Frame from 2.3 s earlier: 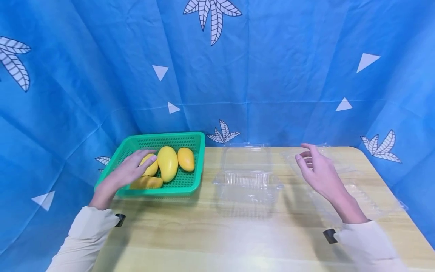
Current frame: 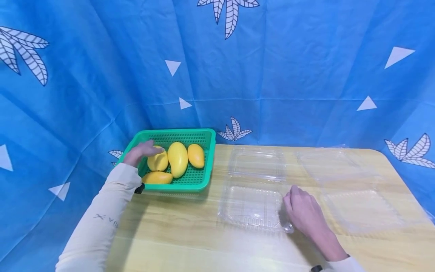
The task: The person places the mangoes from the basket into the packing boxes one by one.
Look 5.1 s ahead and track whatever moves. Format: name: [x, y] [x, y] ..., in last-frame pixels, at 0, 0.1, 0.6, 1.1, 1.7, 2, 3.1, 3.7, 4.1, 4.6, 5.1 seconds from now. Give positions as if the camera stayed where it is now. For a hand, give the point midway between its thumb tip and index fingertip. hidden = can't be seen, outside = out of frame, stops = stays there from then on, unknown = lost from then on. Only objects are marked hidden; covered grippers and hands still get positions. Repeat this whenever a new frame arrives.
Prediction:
large yellow mango: [158, 159] [158, 159] [158, 159] [159, 158] [160, 159] [159, 159] [151, 153] [160, 132] [160, 124] [172, 121] [179, 124]
clear plastic clamshell box: [254, 193] [254, 193] [256, 192] [253, 189] [252, 186] [254, 186] [255, 183] stops
left hand: [153, 145] [154, 144] [158, 143] [159, 151] [161, 153] [160, 153] [153, 148] [156, 128] [152, 121] [158, 117] [169, 120]
right hand: [288, 199] [288, 199] [288, 198] [286, 196] [284, 190] [284, 189] [286, 184] stops

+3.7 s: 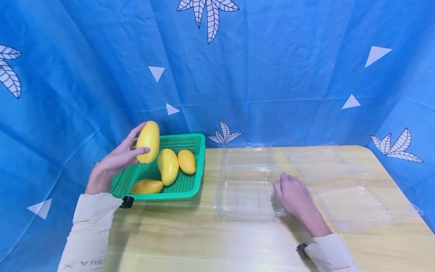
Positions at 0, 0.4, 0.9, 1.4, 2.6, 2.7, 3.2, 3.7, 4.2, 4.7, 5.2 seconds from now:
large yellow mango: [148, 142] [148, 134] [160, 132] [168, 134] [225, 158] [228, 162] [242, 184] [249, 195] [249, 202] stops
left hand: [144, 136] [138, 129] [144, 127] [157, 129] [214, 152] [218, 155] [234, 173] [244, 184] [245, 190] [246, 191] [234, 181]

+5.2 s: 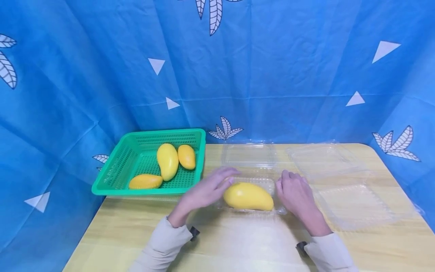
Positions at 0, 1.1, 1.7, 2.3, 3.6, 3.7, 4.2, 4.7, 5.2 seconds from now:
small orange mango: [146, 182] [146, 182] [146, 182] [149, 183] [157, 165] [161, 162] [182, 154] [196, 146] [211, 146]
left hand: [235, 178] [167, 150] [155, 163] [151, 177] [160, 163] [162, 161] [181, 145] [197, 142] [211, 143]

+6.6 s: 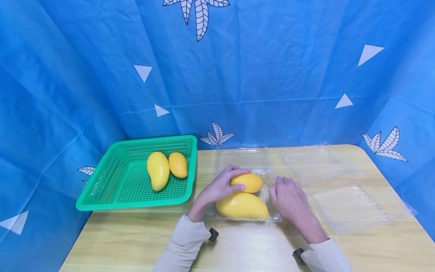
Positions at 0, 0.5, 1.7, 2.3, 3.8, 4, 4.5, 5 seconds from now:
small orange mango: [246, 184] [253, 185] stops
left hand: [245, 179] [247, 182] [229, 168] [211, 162] [216, 159] [217, 160] [217, 171] [215, 191]

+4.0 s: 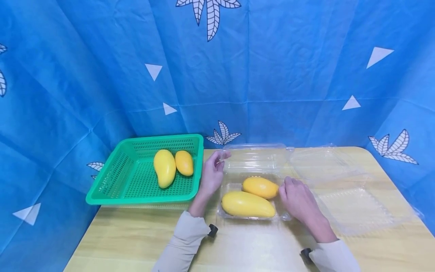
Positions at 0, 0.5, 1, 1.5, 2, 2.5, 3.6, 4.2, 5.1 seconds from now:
left hand: [223, 159] [224, 170] [222, 189] [223, 196] [220, 197] [226, 200] [281, 222] [282, 219] [280, 212]
right hand: [282, 189] [281, 188] [282, 189] [288, 197] [288, 205] [287, 215] [287, 219] [286, 216] [284, 211]

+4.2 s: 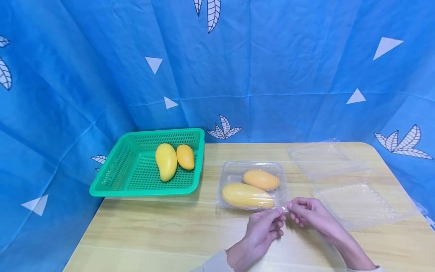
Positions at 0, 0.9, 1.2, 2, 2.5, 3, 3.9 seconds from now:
clear plastic clamshell box: [253, 186] [252, 181] [253, 181] [254, 178] [254, 176] stops
left hand: [282, 214] [280, 207] [282, 205] [255, 200] [231, 195] [222, 187] [222, 188]
right hand: [286, 211] [284, 205] [285, 203] [284, 195] [284, 193] [286, 191] [240, 201]

